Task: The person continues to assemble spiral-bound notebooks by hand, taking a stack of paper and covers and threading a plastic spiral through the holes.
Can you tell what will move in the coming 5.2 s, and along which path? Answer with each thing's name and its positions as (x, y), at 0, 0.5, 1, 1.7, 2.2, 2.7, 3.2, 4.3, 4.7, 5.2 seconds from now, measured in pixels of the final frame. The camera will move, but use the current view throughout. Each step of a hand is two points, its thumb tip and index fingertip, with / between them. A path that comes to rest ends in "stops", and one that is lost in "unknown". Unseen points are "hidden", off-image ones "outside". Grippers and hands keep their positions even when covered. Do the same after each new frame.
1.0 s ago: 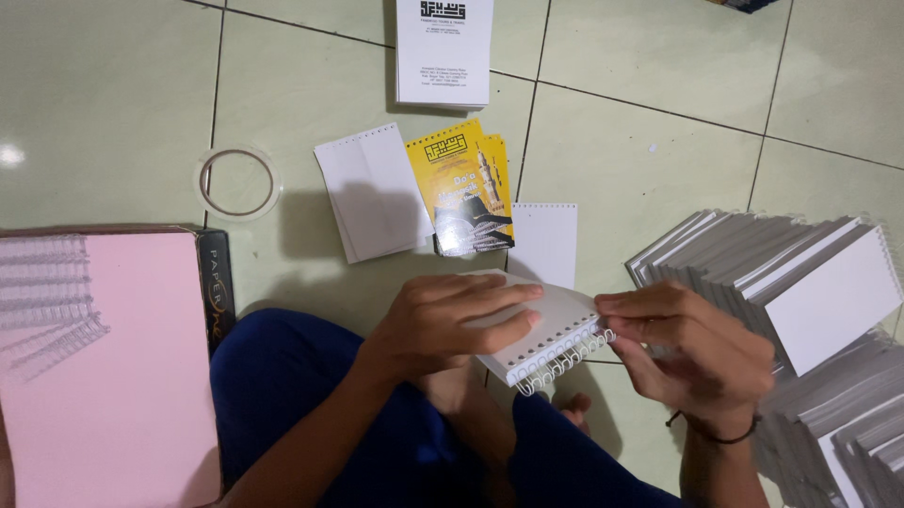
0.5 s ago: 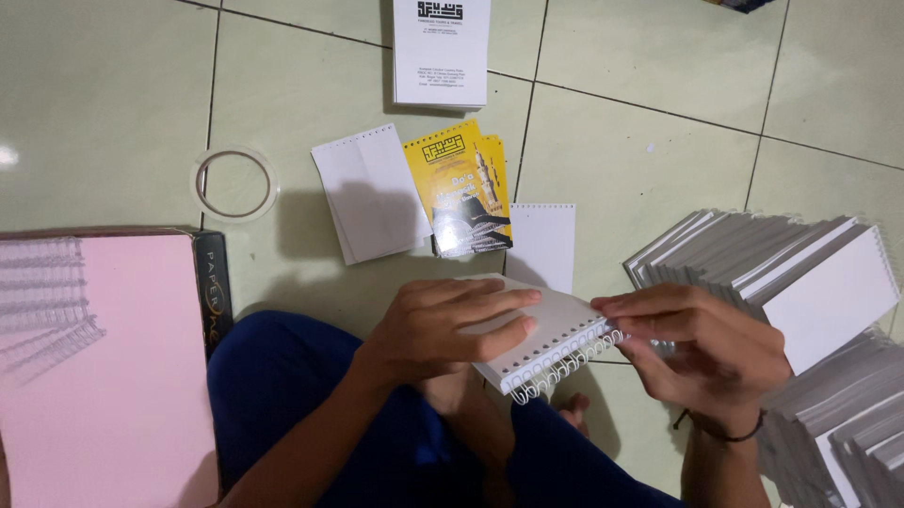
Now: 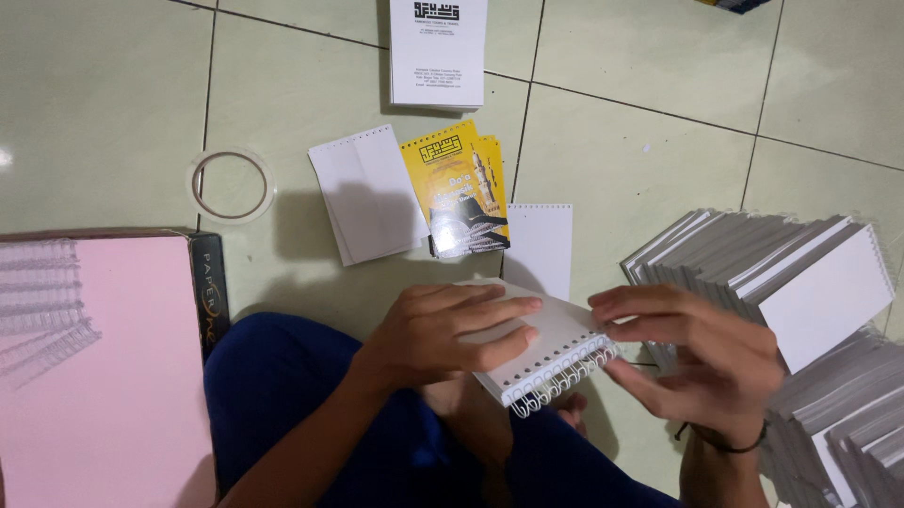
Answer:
white spiral-bound notebook: (537, 343) (539, 340) (533, 348) (527, 278) (490, 319) (481, 324) (477, 318) (513, 305) (527, 298) (543, 295)
left hand: (506, 345)/(527, 346) (499, 350)/(527, 344) (470, 334)/(541, 335) (502, 300)/(494, 268) (501, 271)/(510, 256) (497, 252)/(486, 268) (505, 275)/(487, 264) (532, 300)/(510, 270) (536, 314)/(512, 250) (537, 333)/(525, 258)
right hand: (596, 361)/(614, 339) (606, 359)/(625, 348) (573, 376)/(582, 379) (545, 303)/(554, 269) (526, 288)/(521, 286) (514, 295)/(518, 290) (521, 298)/(527, 286) (539, 264)/(534, 265) (539, 275)/(537, 270) (553, 283)/(559, 270)

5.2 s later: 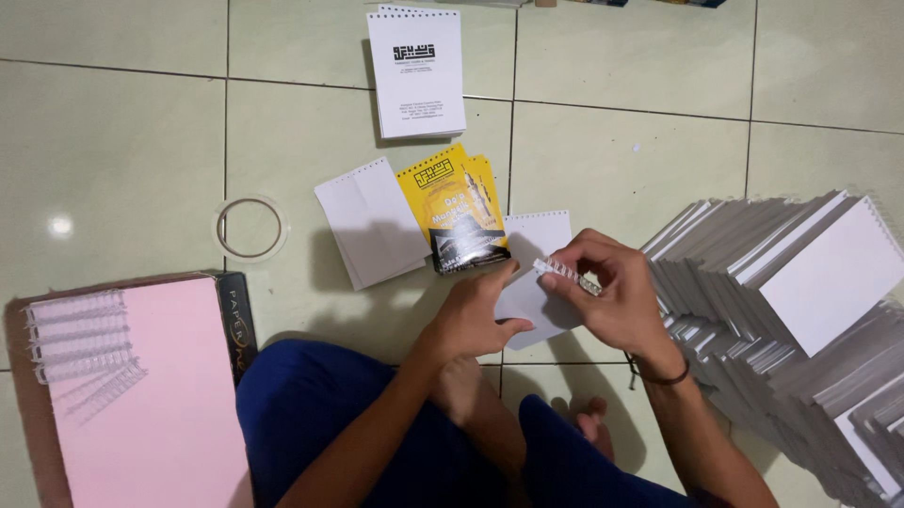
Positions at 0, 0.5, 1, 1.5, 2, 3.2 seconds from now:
white spiral-bound notebook: (538, 301) (541, 306) (546, 306) (547, 300) (727, 295) hidden
left hand: (539, 338)/(521, 267) (530, 336)/(529, 286) (534, 340)/(527, 289) (538, 340)/(526, 285) (670, 314)/(678, 254) (316, 145)/(297, 132)
right hand: (542, 287)/(547, 275) (549, 304)/(545, 295) (577, 309)/(579, 298) (592, 302)/(596, 284) (795, 295)/(853, 265) (386, 150)/(358, 110)

